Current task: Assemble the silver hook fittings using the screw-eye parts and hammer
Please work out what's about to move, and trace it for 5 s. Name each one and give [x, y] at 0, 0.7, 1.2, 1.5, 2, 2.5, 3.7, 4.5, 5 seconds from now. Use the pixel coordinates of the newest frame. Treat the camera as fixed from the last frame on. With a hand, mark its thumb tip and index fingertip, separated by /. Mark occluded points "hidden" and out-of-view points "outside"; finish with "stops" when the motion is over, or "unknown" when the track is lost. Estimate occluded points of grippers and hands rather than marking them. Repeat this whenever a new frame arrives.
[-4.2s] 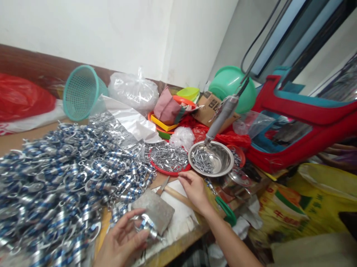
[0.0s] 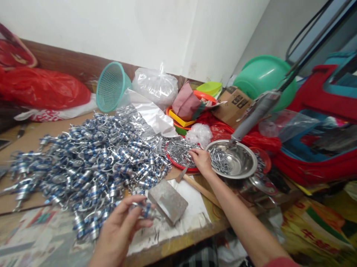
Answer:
silver and blue hook fitting: [146, 211] [159, 203] [162, 210] [164, 211] [168, 214] [169, 215] [163, 217] [161, 213] [161, 214]
left hand: [148, 204]/[147, 197] [161, 204]/[161, 196] [163, 210]/[165, 204] [166, 212]/[166, 211] [162, 206]/[163, 207] [161, 209]/[162, 215] [161, 210]/[149, 198] stops
right hand: [188, 154]/[187, 155] [165, 201]/[161, 206] [169, 210]/[164, 212] [172, 210]/[168, 216] [167, 223]/[165, 211] [174, 223]/[163, 220] [191, 157]/[189, 155] [170, 221]/[160, 208] [165, 210]/[161, 211]

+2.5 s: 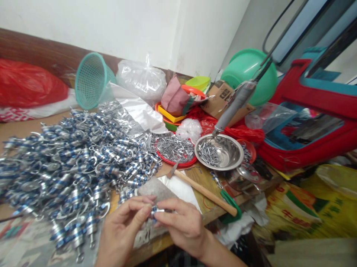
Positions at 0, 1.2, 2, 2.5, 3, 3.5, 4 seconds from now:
wooden-handled hammer: [201, 190] [201, 190] [201, 190] [201, 190] [201, 190] [200, 189] [196, 207]
left hand: [149, 207]/[151, 213] [150, 208]/[137, 197] stops
right hand: [163, 219]/[150, 218] [181, 152]/[179, 150] [160, 217]/[149, 206] [154, 207]/[151, 208] [149, 206]/[145, 206] [181, 178]/[179, 170] [194, 212]/[180, 196]

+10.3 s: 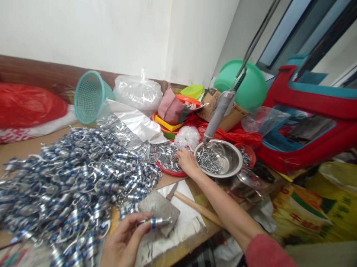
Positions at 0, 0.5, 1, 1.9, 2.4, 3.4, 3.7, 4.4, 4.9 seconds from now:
wooden-handled hammer: [198, 208] [198, 208] [198, 208] [198, 208] [198, 208] hidden hidden hidden [202, 221]
silver and blue hook fitting: [157, 222] [156, 228] [157, 236] [155, 234] [155, 232] [154, 234] [154, 237] [156, 232] [155, 233]
left hand: [150, 223]/[150, 219] [152, 230]/[147, 211] [152, 228]/[155, 224] [153, 228]/[144, 208] [153, 226]/[141, 204] [152, 229]/[141, 206] [153, 232]/[143, 209] [150, 225]/[147, 208] [153, 227]/[143, 206]
right hand: [177, 155]/[174, 157] [162, 226]/[153, 227] [166, 249]/[157, 228] [177, 170]/[173, 167] [170, 180]/[168, 181] [168, 202]/[164, 199] [166, 203]/[161, 199] [149, 215]/[137, 212] [187, 209]/[184, 203]

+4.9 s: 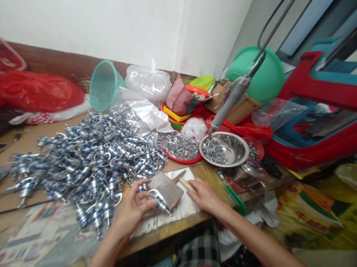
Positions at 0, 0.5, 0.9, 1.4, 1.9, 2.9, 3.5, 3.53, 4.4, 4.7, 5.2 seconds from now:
wooden-handled hammer: [204, 199] [199, 206] [203, 189] [203, 184] [203, 184] [203, 184] [203, 184] [203, 184] [203, 184] [203, 184] [208, 193]
left hand: [159, 198]/[151, 182] [159, 199]/[151, 181] [159, 199]/[157, 195] [162, 199]/[163, 200] [162, 199]/[158, 185] [164, 197]/[165, 199] [162, 195]/[153, 182] stops
right hand: [190, 190]/[187, 185] [191, 201]/[172, 188] [193, 190]/[185, 177] [185, 150]/[184, 151] [172, 177]/[168, 179] [174, 204]/[166, 203] [186, 151]/[185, 150] [185, 150]/[186, 149] [164, 202]/[163, 205] [160, 213]/[161, 214] [200, 190]/[199, 185]

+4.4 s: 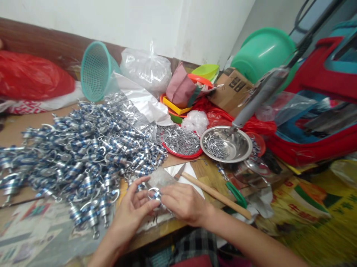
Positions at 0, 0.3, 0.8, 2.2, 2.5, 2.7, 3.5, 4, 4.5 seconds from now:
wooden-handled hammer: [212, 193] [212, 193] [210, 190] [197, 185] stops
silver and blue hook fitting: [76, 215] [76, 215] [76, 215] [76, 215] [69, 221] [103, 197] [155, 188] [163, 193] [164, 199]
left hand: [161, 197]/[150, 179] [160, 198]/[150, 179] [159, 198]/[149, 179] [79, 211]/[70, 207] [71, 221]/[54, 218] [107, 203]/[96, 193] [157, 194]/[147, 169] [155, 189]/[156, 193] [158, 198]/[161, 203]
right hand: [164, 201]/[162, 203] [159, 212]/[161, 213] [201, 185]/[199, 180] [189, 150]/[189, 146] [185, 147]/[183, 146] [189, 147]/[186, 145] [160, 190]/[153, 193] [171, 200]/[161, 197] [176, 204]/[162, 208]

